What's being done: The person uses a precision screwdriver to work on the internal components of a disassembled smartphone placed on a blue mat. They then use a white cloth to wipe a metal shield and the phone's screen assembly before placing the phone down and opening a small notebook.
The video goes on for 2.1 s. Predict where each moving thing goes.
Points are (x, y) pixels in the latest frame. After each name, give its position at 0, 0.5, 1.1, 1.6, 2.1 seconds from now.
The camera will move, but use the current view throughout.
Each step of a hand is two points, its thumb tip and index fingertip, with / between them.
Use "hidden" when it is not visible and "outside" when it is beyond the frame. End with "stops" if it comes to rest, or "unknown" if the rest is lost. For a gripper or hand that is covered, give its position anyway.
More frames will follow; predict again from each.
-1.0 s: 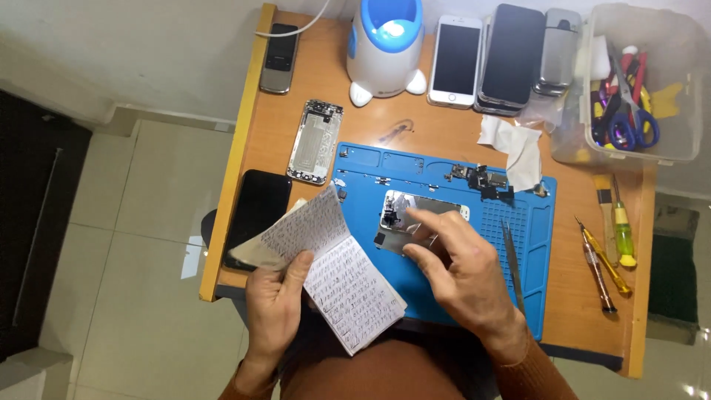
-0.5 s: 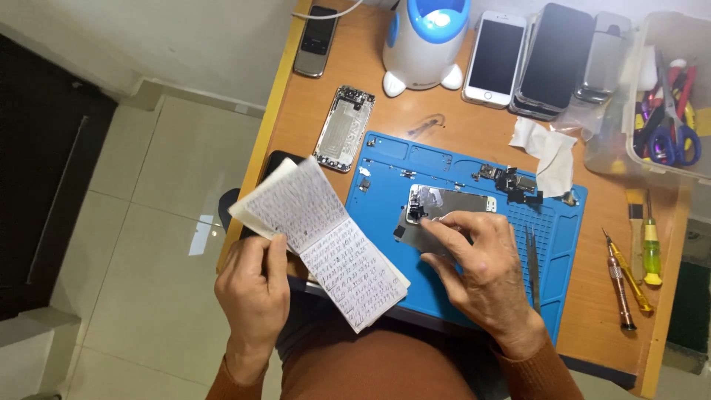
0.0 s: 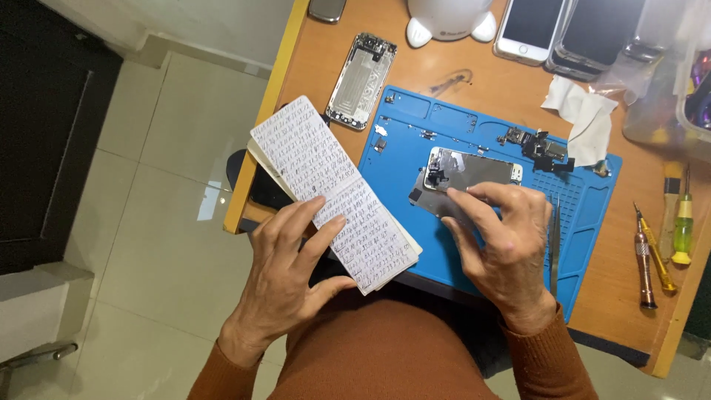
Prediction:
left hand: (360, 281)/(339, 222) (335, 246)/(345, 205) (363, 278)/(363, 207) (299, 192)/(264, 158) (379, 285)/(356, 207)
right hand: (445, 213)/(453, 193) (422, 252)/(416, 243) (404, 272)/(405, 231) (394, 281)/(413, 223) (397, 283)/(414, 235)

